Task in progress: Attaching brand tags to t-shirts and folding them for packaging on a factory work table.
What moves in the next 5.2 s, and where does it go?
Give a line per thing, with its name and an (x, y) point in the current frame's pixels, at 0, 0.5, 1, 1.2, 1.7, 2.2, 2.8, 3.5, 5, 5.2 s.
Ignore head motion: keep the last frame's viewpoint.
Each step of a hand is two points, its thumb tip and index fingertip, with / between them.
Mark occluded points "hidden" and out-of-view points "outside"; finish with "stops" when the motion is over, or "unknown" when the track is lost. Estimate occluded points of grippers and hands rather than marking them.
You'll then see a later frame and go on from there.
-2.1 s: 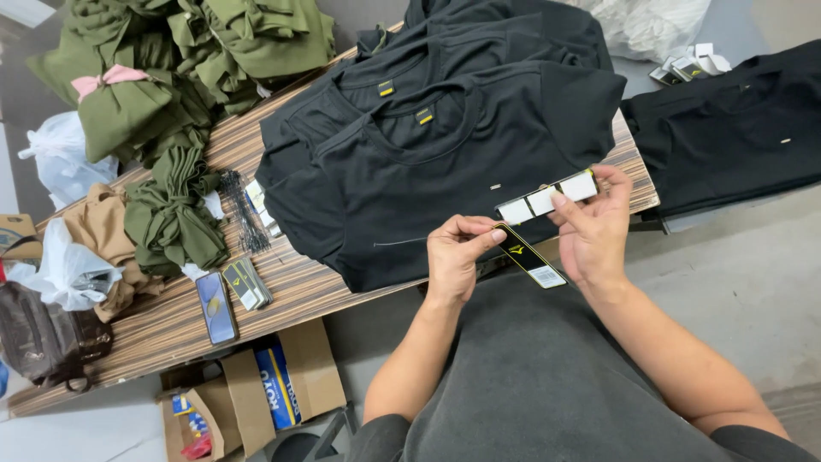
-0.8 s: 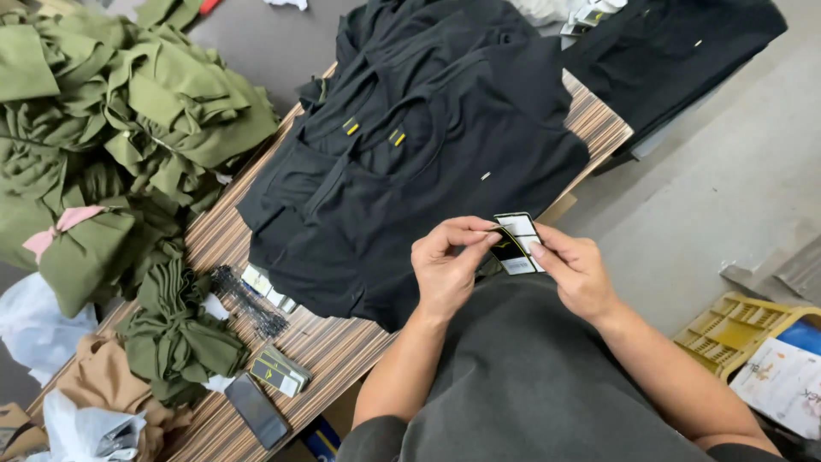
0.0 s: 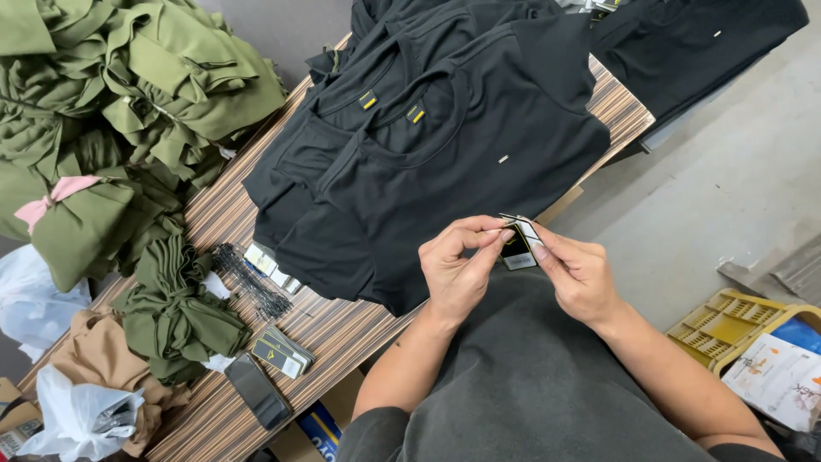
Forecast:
black and yellow hang tag with string: (517, 246) (526, 239) (533, 220) (541, 202) (547, 190) (533, 200) (494, 175) (483, 180) (466, 173) (465, 169)
left hand: (513, 233)/(501, 235) (523, 208)/(513, 213) (520, 196)/(516, 195) (524, 186)/(529, 171) (523, 151)/(520, 130) (507, 174)/(496, 157) (435, 171)/(432, 160) (421, 173)/(420, 169) (402, 136)/(399, 135) (394, 133)/(392, 127)
right hand: (537, 246)/(525, 227) (524, 240)/(513, 214) (530, 217)/(519, 215) (538, 198)/(523, 170) (531, 173)/(515, 159) (511, 156)/(515, 166) (484, 133)/(483, 146) (482, 147)/(481, 149) (437, 132)/(427, 128) (441, 124)/(429, 120)

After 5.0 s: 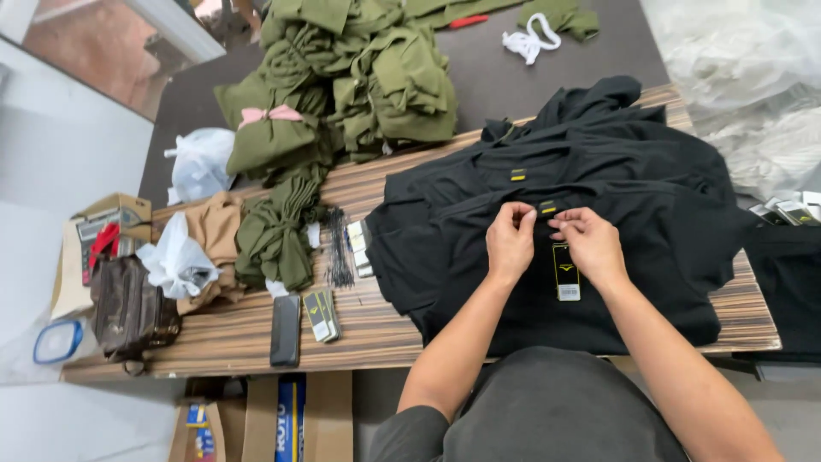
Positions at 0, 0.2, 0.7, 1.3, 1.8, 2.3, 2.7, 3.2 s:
black and yellow hang tag with string: (566, 272) (567, 268) (560, 272) (566, 281) (572, 289) (573, 283) (567, 262) (561, 266)
black t-shirt: (558, 267) (558, 267) (558, 267) (561, 278) (560, 273) (560, 271) (544, 261) (538, 262)
left hand: (532, 212)/(530, 210) (527, 207)/(528, 201) (520, 215)/(517, 210) (530, 222)/(526, 220) (537, 227)/(532, 225) (549, 224)/(552, 222) (529, 219)/(530, 219) (525, 217)/(526, 221)
right hand: (561, 226)/(555, 218) (569, 222)/(560, 213) (563, 221)/(553, 217) (552, 205)/(553, 221) (553, 220)/(548, 224) (557, 214)/(555, 216) (566, 212)/(571, 211) (538, 210)/(544, 212)

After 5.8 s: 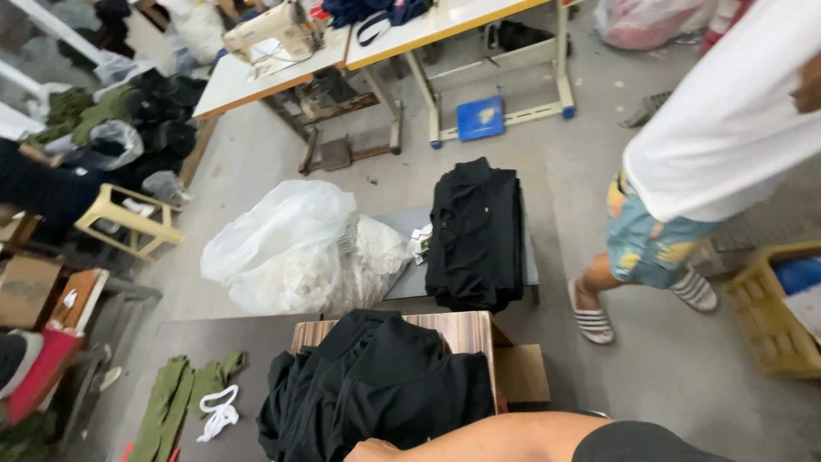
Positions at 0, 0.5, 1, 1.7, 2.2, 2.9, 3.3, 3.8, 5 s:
black t-shirt: (404, 411) (408, 395) (404, 421) (410, 452) (403, 448) outside outside outside outside
right hand: outside (352, 461)/(347, 461) outside outside outside outside outside (361, 460)/outside (372, 453)/(367, 459)

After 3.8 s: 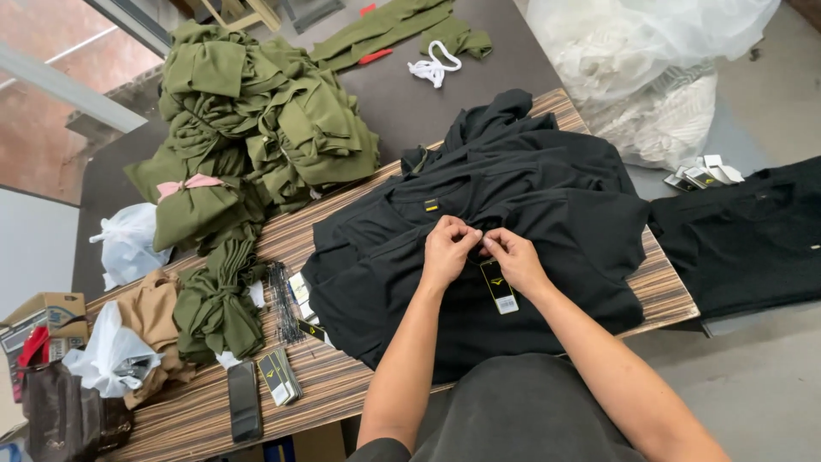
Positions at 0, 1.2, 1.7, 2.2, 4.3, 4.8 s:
black and yellow hang tag with string: (499, 287) (499, 290) (501, 292) (492, 294) (494, 286) (534, 319)
black t-shirt: (485, 289) (499, 277) (514, 266) (517, 258) (510, 243) (531, 270)
left hand: (479, 233)/(475, 236) (484, 244)/(479, 244) (482, 239)/(479, 244) (462, 242)/(464, 241) (386, 376)/(391, 382) (322, 432)/(325, 427)
right hand: (485, 240)/(479, 242) (488, 243)/(481, 241) (489, 242)/(485, 240) (488, 248)/(491, 227) unknown

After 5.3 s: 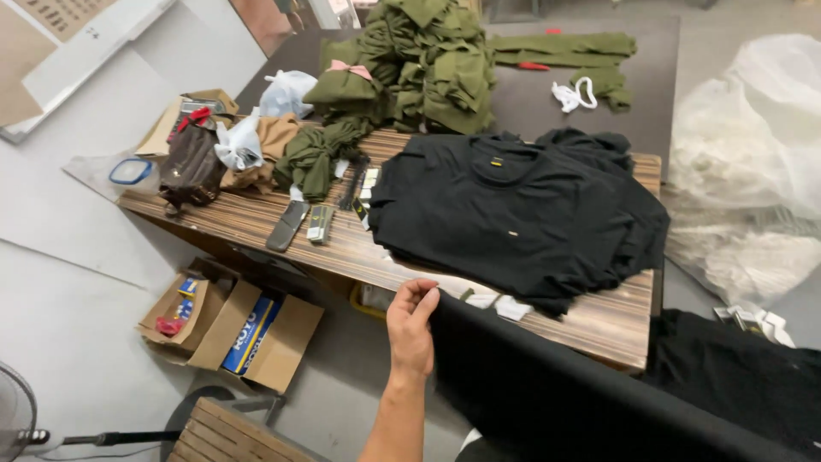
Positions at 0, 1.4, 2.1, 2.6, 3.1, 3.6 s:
black t-shirt: (603, 404) outside (762, 402) (762, 402) (762, 402) hidden
black t-shirt: (511, 212) (511, 212) (511, 212) (511, 212) (510, 219) (489, 217)
left hand: (435, 290)/(432, 285) (719, 330)/(710, 319) (629, 458)/(608, 451) (454, 355)/(455, 356) (394, 234)/(387, 234) (363, 229)/(358, 231)

